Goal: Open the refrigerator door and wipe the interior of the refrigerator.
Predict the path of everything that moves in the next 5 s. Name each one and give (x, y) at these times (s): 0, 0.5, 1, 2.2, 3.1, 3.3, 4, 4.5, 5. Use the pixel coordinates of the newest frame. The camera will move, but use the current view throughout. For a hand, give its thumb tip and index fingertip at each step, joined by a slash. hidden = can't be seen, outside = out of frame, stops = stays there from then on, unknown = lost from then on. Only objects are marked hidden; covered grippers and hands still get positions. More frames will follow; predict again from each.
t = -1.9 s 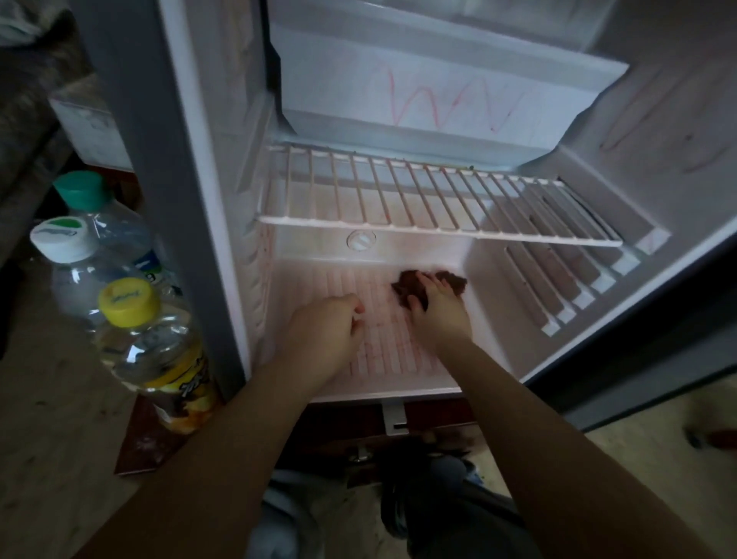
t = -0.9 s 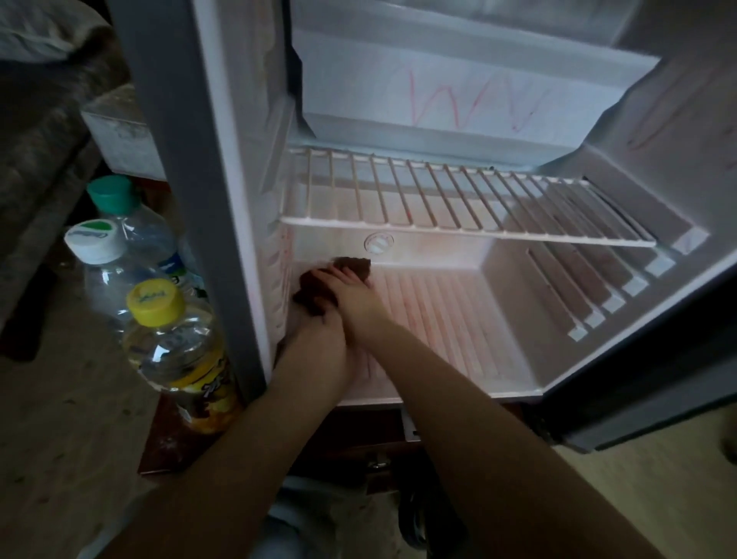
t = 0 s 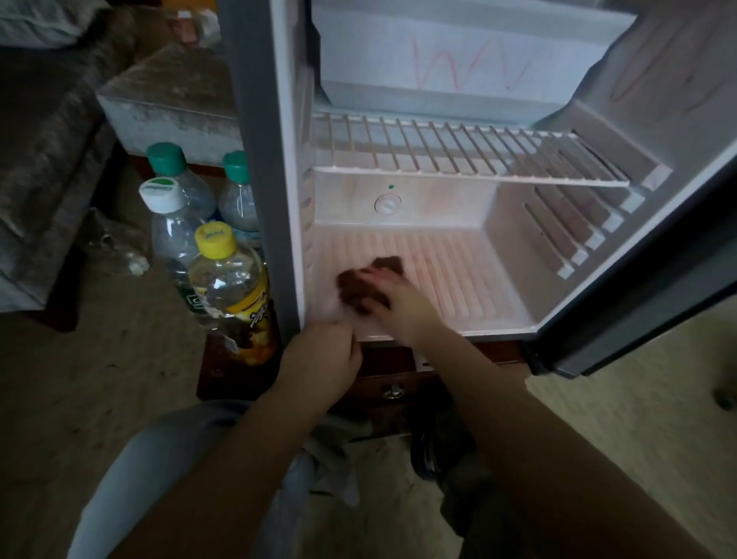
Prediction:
brown cleaning cloth: (366, 284) (387, 300) (493, 300) (496, 312) (395, 242) (345, 238) (341, 311) (485, 300) (448, 241)
left hand: (360, 334)/(354, 340) (339, 346)/(328, 356) (330, 345)/(322, 352) (397, 307)/(392, 312) (391, 304)/(388, 285) (362, 318)/(358, 291) (343, 348)/(337, 350) (362, 314)/(364, 307) (395, 281)/(391, 265)
right hand: (366, 303)/(359, 273) (380, 318)/(376, 288) (482, 314)/(476, 289) (489, 325)/(500, 300) (384, 253)/(385, 227) (335, 250)/(332, 225) (342, 339)/(322, 312) (481, 309)/(482, 285) (442, 245)/(439, 230)

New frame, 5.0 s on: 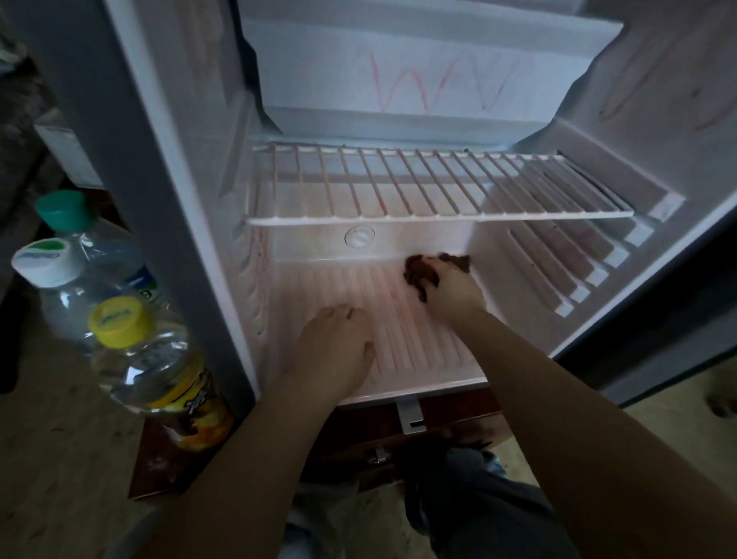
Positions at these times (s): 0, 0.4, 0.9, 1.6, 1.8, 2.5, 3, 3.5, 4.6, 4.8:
brown cleaning cloth: (430, 272) (421, 352) (392, 281) (395, 364) (383, 326) (397, 360) (364, 284) (380, 351) (342, 368) (336, 346)
left hand: (372, 329)/(367, 308) (360, 353)/(355, 333) (354, 317)/(349, 298) (359, 357)/(357, 336) (354, 334)/(351, 315) (360, 363)/(362, 336) (355, 360)/(354, 313) (351, 416)/(352, 387) (351, 446)/(342, 413) (347, 439)/(340, 394)
right hand: (424, 278)/(418, 260) (417, 378)/(407, 342) (387, 292)/(382, 269) (392, 392)/(379, 351) (374, 346)/(366, 314) (382, 384)/(370, 348) (358, 295)/(349, 276) (378, 371)/(364, 338) (350, 397)/(326, 360) (339, 364)/(325, 333)

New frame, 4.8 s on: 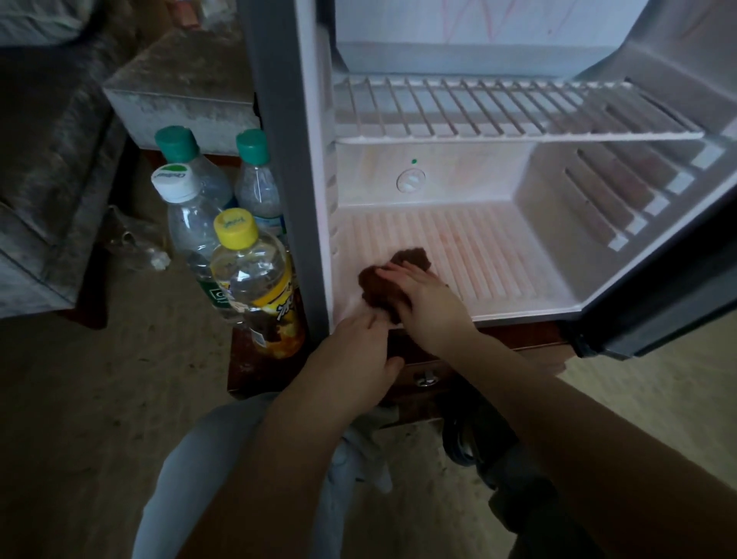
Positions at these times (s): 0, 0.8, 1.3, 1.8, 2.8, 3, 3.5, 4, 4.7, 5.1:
brown cleaning cloth: (390, 280) (495, 260) (532, 287) (445, 228) (435, 222) (443, 251) (474, 308) (418, 312) (494, 269) (595, 194)
left hand: (405, 349)/(397, 316) (428, 313)/(425, 291) (386, 315)/(393, 285) (396, 301)/(399, 266) (412, 296)/(414, 263) (418, 304)/(422, 278) (372, 365)/(375, 337) (363, 344)/(364, 329) (466, 286)/(465, 267) (544, 236)/(543, 221)
right hand: (393, 296)/(379, 268) (485, 277)/(479, 250) (529, 305)/(521, 277) (439, 236)/(440, 211) (429, 231)/(427, 211) (438, 264)/(437, 234) (469, 326)/(465, 288) (431, 342)/(409, 301) (492, 278)/(508, 254) (599, 209)/(595, 183)

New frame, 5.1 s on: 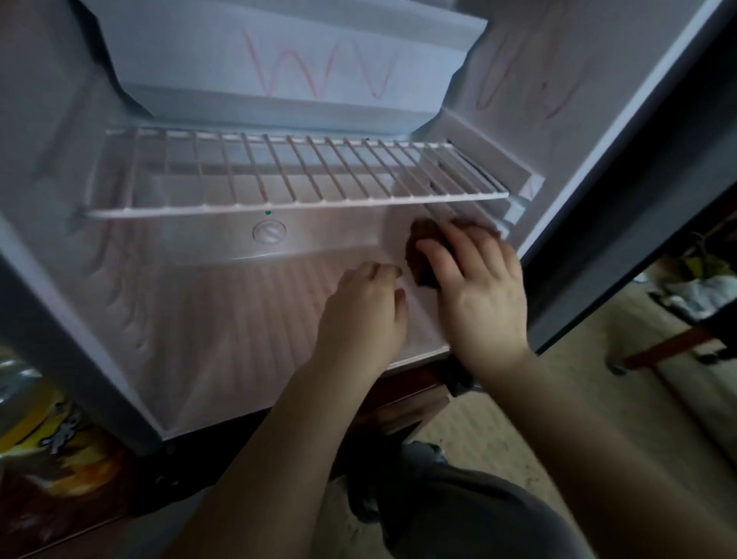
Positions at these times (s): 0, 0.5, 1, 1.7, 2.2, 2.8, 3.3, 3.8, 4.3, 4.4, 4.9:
brown cleaning cloth: (435, 248) (441, 260) (425, 184) (438, 230) (462, 272) (396, 213) (521, 220) (524, 211) (424, 182) (411, 182) (459, 240)
left hand: (399, 290)/(397, 273) (362, 294)/(364, 272) (347, 305)/(348, 282) (350, 316)/(347, 301) (364, 324)/(358, 315) (357, 304)/(356, 294) (361, 335)/(360, 320) (348, 324)/(345, 313) (340, 327)/(339, 317) (330, 324)/(329, 311) (362, 332)/(359, 320)
right hand: (441, 261)/(433, 237) (447, 297)/(434, 268) (418, 220)/(407, 179) (432, 258)/(422, 210) (467, 316)/(446, 265) (393, 248)/(387, 211) (556, 249)/(537, 225) (535, 265)/(526, 229) (423, 231)/(421, 204) (415, 257)/(414, 237) (463, 282)/(455, 228)

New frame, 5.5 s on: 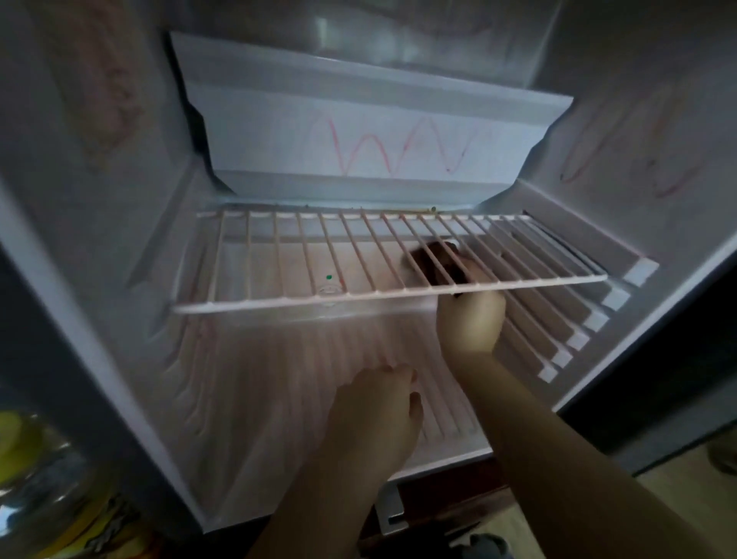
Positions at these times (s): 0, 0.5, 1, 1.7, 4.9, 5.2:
brown cleaning cloth: (438, 263) (443, 265) (415, 298) (391, 265) (351, 316) (419, 307)
left hand: (418, 382)/(419, 367) (354, 366)/(358, 356) (386, 346)/(383, 343) (365, 345)/(358, 336) unknown
right hand: (452, 285)/(447, 278) (443, 271)/(473, 251) (426, 300)/(421, 279) (383, 268)/(380, 253) (352, 327)/(342, 307) (420, 315)/(429, 308)

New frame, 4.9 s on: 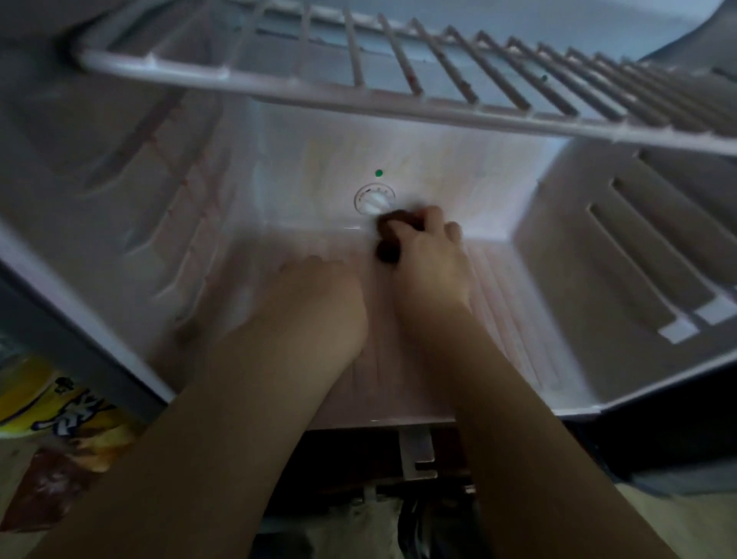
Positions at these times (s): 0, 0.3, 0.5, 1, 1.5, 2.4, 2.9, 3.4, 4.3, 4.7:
brown cleaning cloth: (400, 231) (486, 233) (476, 234) (448, 237) (510, 304) (376, 238) (210, 156) (214, 230) (221, 257) (268, 185)
right hand: (400, 243)/(391, 219) (486, 243)/(498, 236) unknown

